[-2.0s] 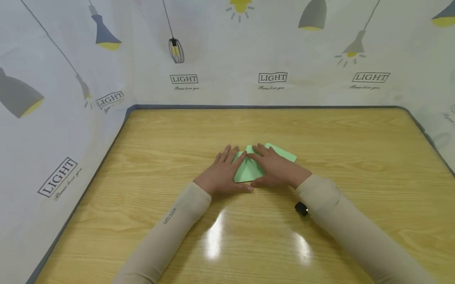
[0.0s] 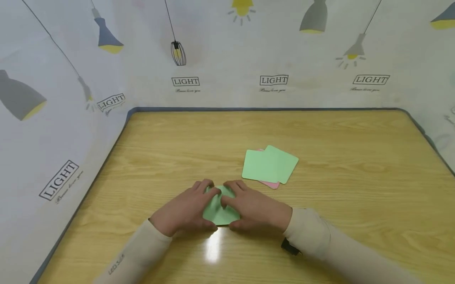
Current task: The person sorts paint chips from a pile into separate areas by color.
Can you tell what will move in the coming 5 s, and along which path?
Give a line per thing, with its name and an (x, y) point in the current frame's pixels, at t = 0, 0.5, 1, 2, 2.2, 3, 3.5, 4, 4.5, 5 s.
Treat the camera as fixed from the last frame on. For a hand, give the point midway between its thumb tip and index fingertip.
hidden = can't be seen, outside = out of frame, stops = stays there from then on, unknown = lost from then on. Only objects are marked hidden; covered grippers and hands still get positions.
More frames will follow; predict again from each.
green paint chip: (261, 166) (261, 166) (261, 166) (264, 166) (265, 166) (236, 190) (220, 206) (222, 205) (224, 208) (224, 208)
left hand: (220, 207) (219, 206) (223, 196) (262, 169) (262, 169) (236, 191) (223, 204) (224, 205) (229, 190) (277, 169)
right hand: (228, 213) (229, 213) (233, 206) (267, 169) (267, 168) (241, 193) (225, 208) (226, 208) (237, 199) (280, 164)

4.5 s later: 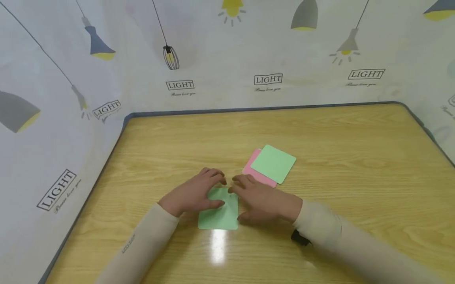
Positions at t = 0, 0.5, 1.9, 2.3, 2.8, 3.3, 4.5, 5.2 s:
green paint chip: (274, 163) (278, 164) (266, 163) (232, 193) (217, 208) stops
pink paint chip: (257, 171) (257, 171) (257, 171) (257, 171) (257, 171) (257, 171) (269, 166) (324, 199)
left hand: (226, 191) (275, 169) (264, 171) (233, 196) (222, 209) (222, 207) (270, 168) (314, 205)
right hand: (234, 201) (277, 164) (266, 169) (240, 196) (227, 208) (231, 204) (271, 171) (325, 204)

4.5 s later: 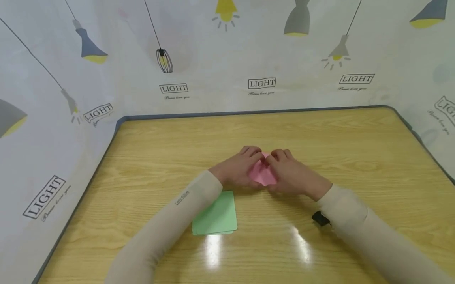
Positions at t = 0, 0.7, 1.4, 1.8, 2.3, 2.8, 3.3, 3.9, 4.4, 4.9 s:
pink paint chip: (264, 170) (318, 203) (324, 206) (320, 205) (313, 209) (313, 209) (313, 209) (313, 209) hidden hidden
pink paint chip: hidden (261, 172) (261, 172) (261, 172) (264, 175) (261, 175) (263, 173) (298, 188) (326, 201) (322, 202)
left hand: (265, 171) (308, 207) (317, 208) (306, 197) (266, 176) (262, 173) (262, 170) (286, 192) (309, 207) (309, 205)
right hand: (266, 174) (319, 206) (322, 204) (317, 202) (273, 179) (267, 179) (267, 176) (299, 194) (321, 209) (319, 207)

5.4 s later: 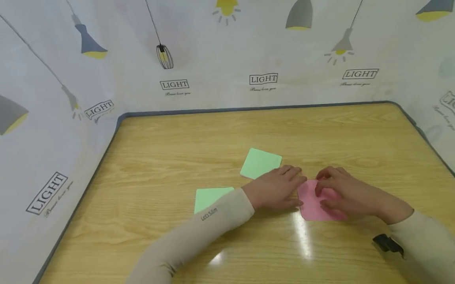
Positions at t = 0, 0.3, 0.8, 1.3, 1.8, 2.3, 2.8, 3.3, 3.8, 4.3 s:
green paint chip: (260, 165) (268, 167) (260, 166) (260, 166) (253, 170) (220, 203) (217, 205) stops
left hand: (299, 189) (271, 169) (261, 167) (263, 168) (257, 173) (224, 205) (222, 208) (230, 198) (256, 169) (263, 168)
right hand: (313, 195) (287, 174) (264, 171) (267, 167) (259, 176) (228, 203) (225, 208) (234, 201) (263, 171) (264, 169)

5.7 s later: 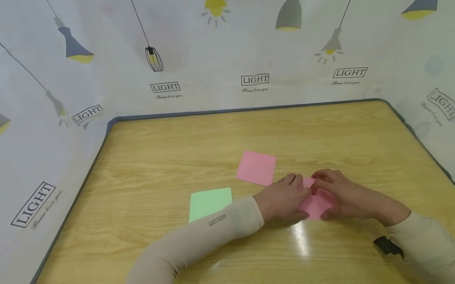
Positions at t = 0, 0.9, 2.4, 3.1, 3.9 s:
pink paint chip: (257, 168) (257, 168) (258, 169) (278, 168) (315, 200)
left hand: (303, 202) (287, 186) (257, 168) (273, 174) (304, 201)
right hand: (312, 202) (298, 187) (261, 170) (278, 172) (314, 201)

